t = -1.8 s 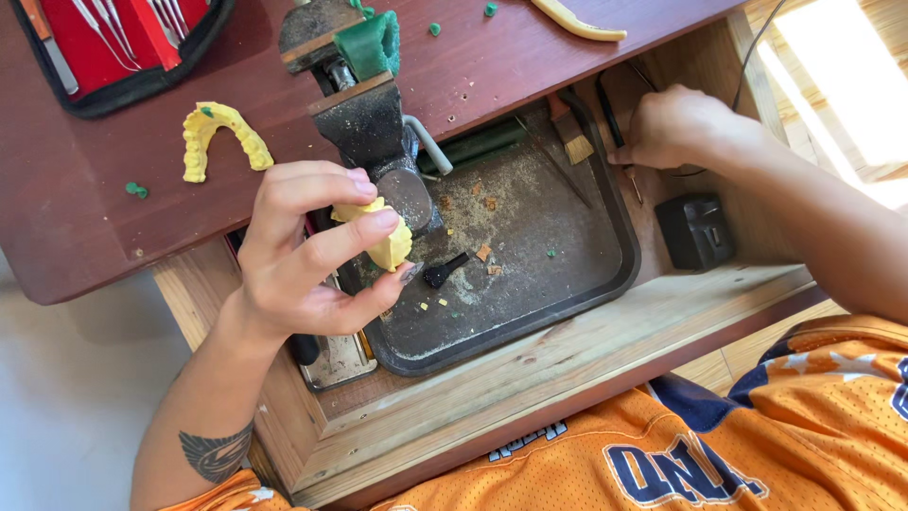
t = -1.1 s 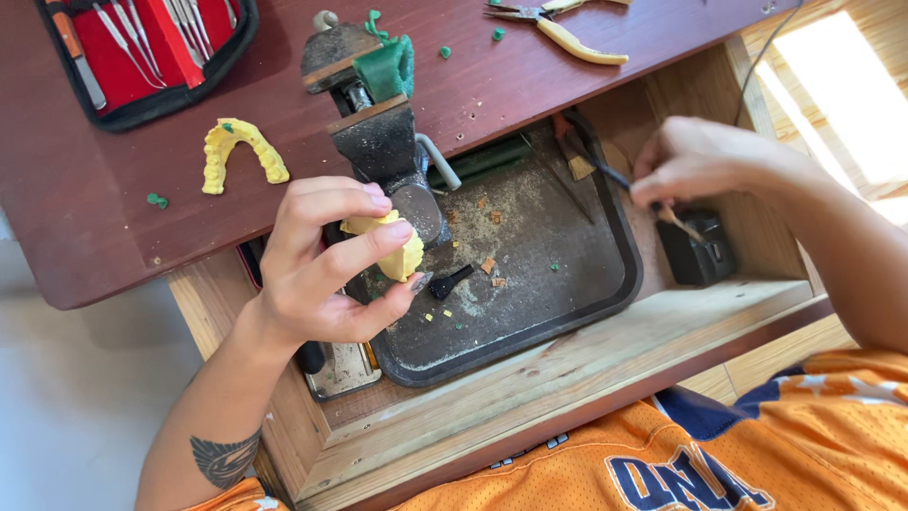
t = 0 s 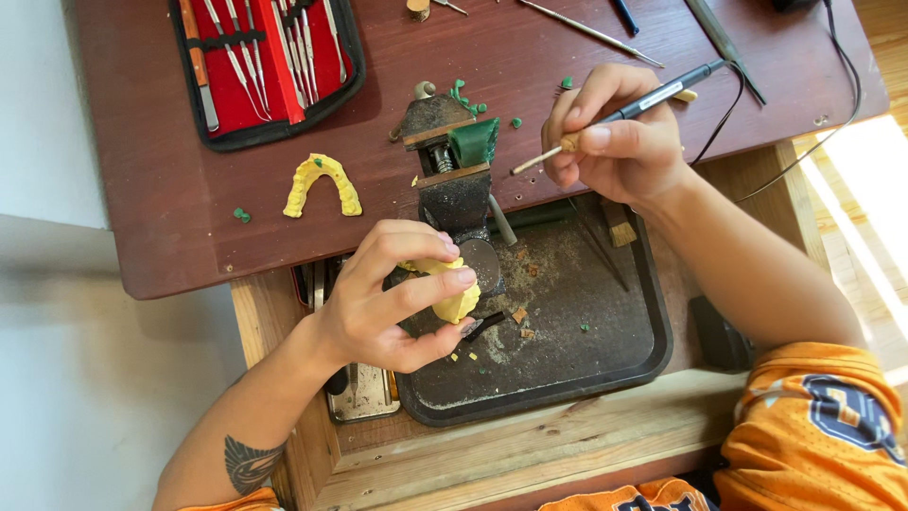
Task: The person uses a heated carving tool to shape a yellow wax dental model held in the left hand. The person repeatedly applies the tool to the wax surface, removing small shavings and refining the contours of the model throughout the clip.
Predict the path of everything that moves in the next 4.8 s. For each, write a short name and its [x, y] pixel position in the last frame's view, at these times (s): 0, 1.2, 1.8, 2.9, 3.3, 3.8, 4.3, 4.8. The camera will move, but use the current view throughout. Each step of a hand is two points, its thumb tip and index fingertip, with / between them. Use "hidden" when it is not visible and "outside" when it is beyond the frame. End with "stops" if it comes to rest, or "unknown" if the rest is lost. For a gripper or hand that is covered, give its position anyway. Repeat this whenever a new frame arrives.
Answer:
corded heated wax carving pen: [621, 115] [604, 119] [605, 119] [607, 123] [600, 123] [601, 117] stops
left hand: [466, 311]/[465, 281] [466, 324]/[466, 275] [466, 331]/[466, 275] [463, 330]/[466, 272] [463, 329]/[465, 269] [463, 322]/[468, 268] [465, 316]/[466, 260] [465, 316]/[464, 257]
right hand: [588, 143]/[577, 126] [575, 134]/[563, 125] [582, 136]/[571, 124] [576, 137]/[569, 132] [569, 134]/[564, 130] [571, 129]/[565, 124] stops

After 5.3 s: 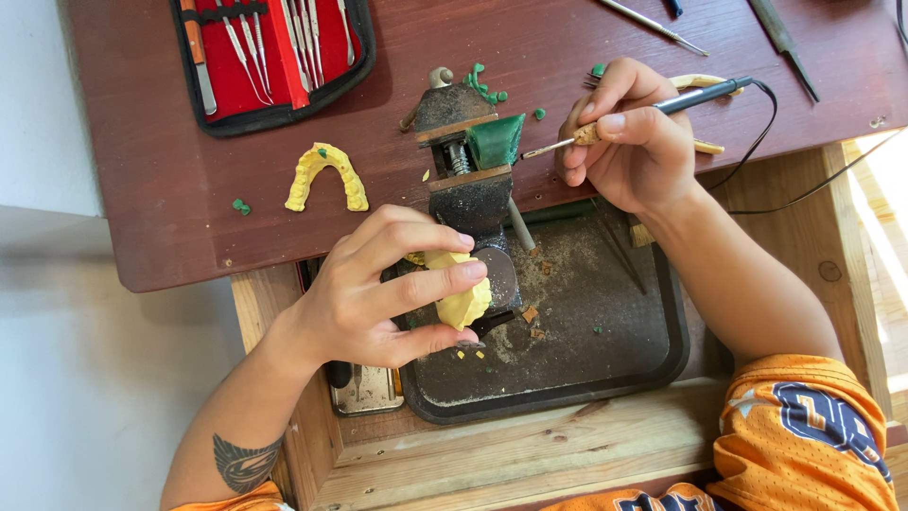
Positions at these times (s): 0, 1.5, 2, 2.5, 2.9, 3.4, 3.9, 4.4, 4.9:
corded heated wax carving pen: [637, 116] [637, 118] [637, 114] [637, 113] [638, 116] [639, 116] [646, 118] [615, 208] [610, 205]
left hand: [476, 337]/[477, 275] [475, 338]/[476, 277] [474, 335]/[475, 274] [475, 333]/[473, 275] [477, 334]/[475, 276] [476, 337]/[475, 278] [475, 335]/[475, 278] [471, 317]/[465, 273] [458, 319]/[465, 277]
right hand: [603, 128]/[597, 121] [602, 128]/[597, 120] [600, 122]/[596, 117] [601, 124]/[596, 117] [602, 123]/[596, 117] [603, 125]/[597, 119] [617, 128]/[607, 115] [564, 259]/[554, 238] [557, 244]/[552, 230]

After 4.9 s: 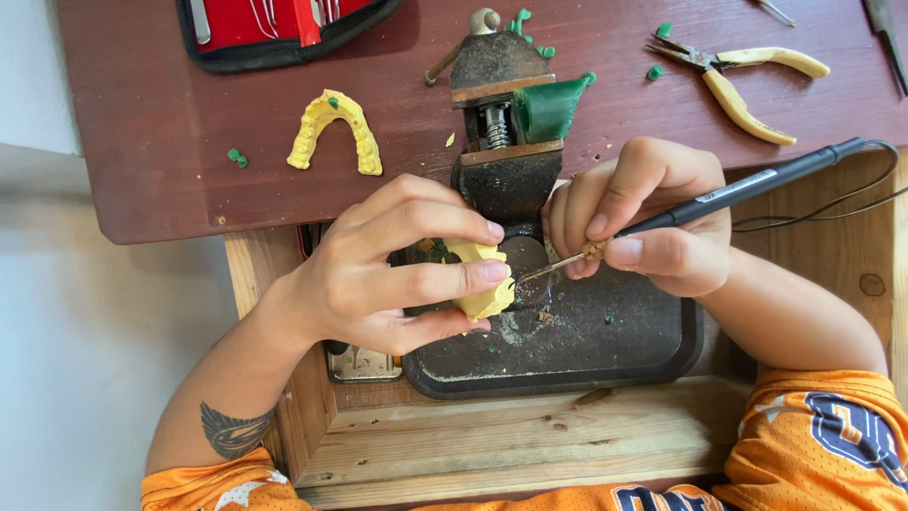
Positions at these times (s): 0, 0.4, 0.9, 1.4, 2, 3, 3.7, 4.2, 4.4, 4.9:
left hand: [484, 321]/[497, 275] [487, 320]/[497, 274] [491, 312]/[499, 275] [490, 304]/[498, 278] [488, 304]/[501, 280] [494, 303]/[498, 287] [492, 303]/[499, 286] [486, 298]/[499, 298] stops

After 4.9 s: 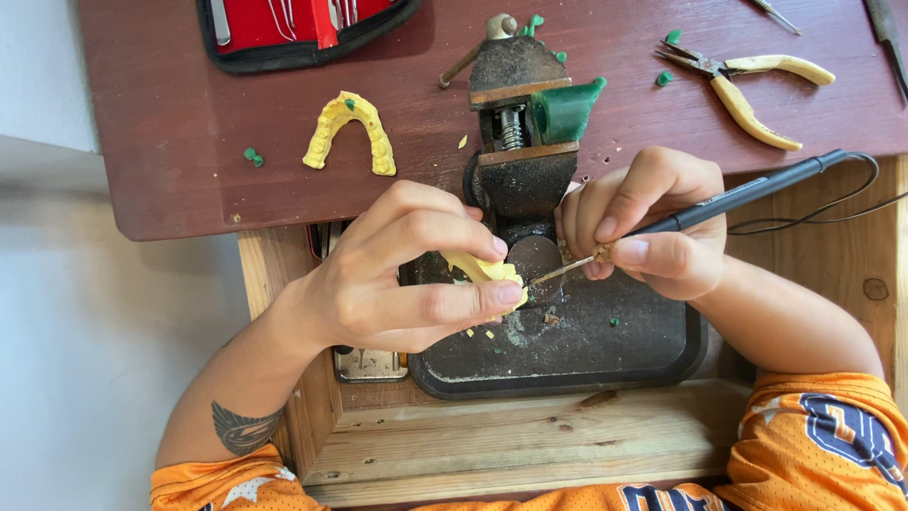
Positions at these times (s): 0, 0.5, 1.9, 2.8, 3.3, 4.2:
corded heated wax carving pen: [687, 217] [691, 218] [751, 97] [733, 92] stops
left hand: [501, 294]/[514, 295] [501, 301]/[516, 295] [505, 317]/[509, 277] stops
right hand: [620, 251]/[615, 234] [625, 257]/[618, 236] [723, 104]/[714, 92] [683, 97]/[692, 86] stops

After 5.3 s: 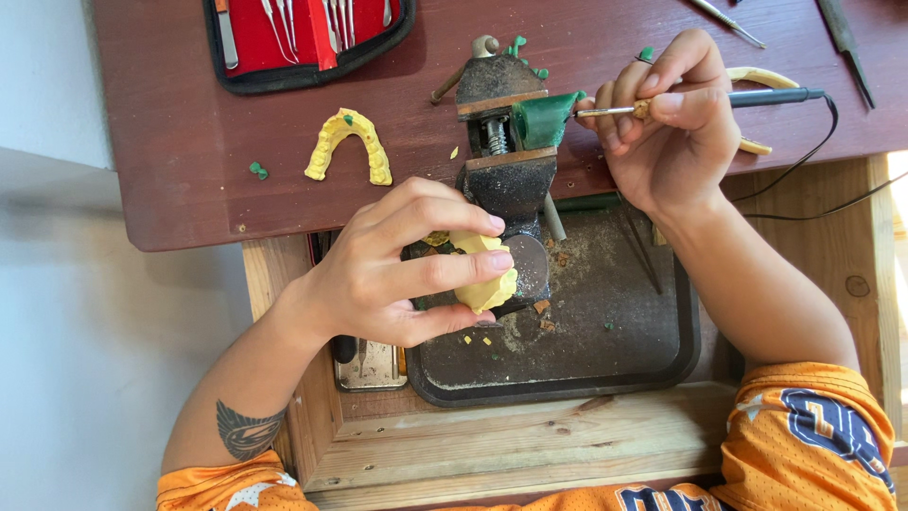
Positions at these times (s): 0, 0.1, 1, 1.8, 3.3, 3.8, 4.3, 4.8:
corded heated wax carving pen: [699, 102] [700, 102] [698, 103] [699, 102] [675, 226] stops
right hand: [654, 110]/[661, 98] [655, 108]/[662, 96] [653, 109]/[659, 97] [654, 109]/[660, 97] [604, 256]/[602, 238] stops

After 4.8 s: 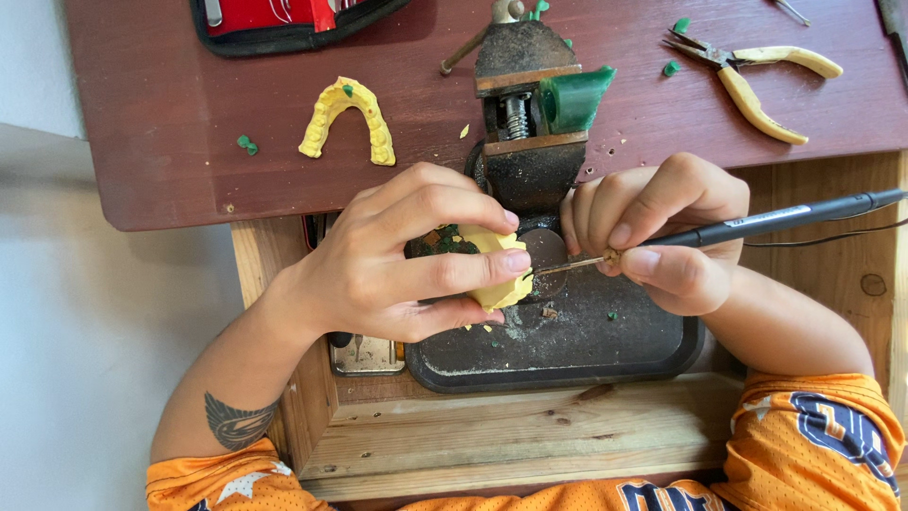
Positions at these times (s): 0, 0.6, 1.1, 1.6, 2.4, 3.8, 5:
corded heated wax carving pen: [717, 231] [717, 227] [721, 225] [717, 224] [717, 222] [712, 216] [740, 109]
left hand: [503, 312]/[519, 266] [504, 302]/[519, 265] [505, 298]/[518, 266] [508, 291]/[521, 270] [508, 296]/[519, 271] [509, 294]/[517, 269] [509, 320]/[520, 253]
right hand: [634, 259]/[632, 239] [633, 252]/[632, 236] [633, 252]/[632, 236] [633, 248]/[632, 232] [633, 240]/[635, 229] [630, 253]/[631, 233] [701, 110]/[700, 95]

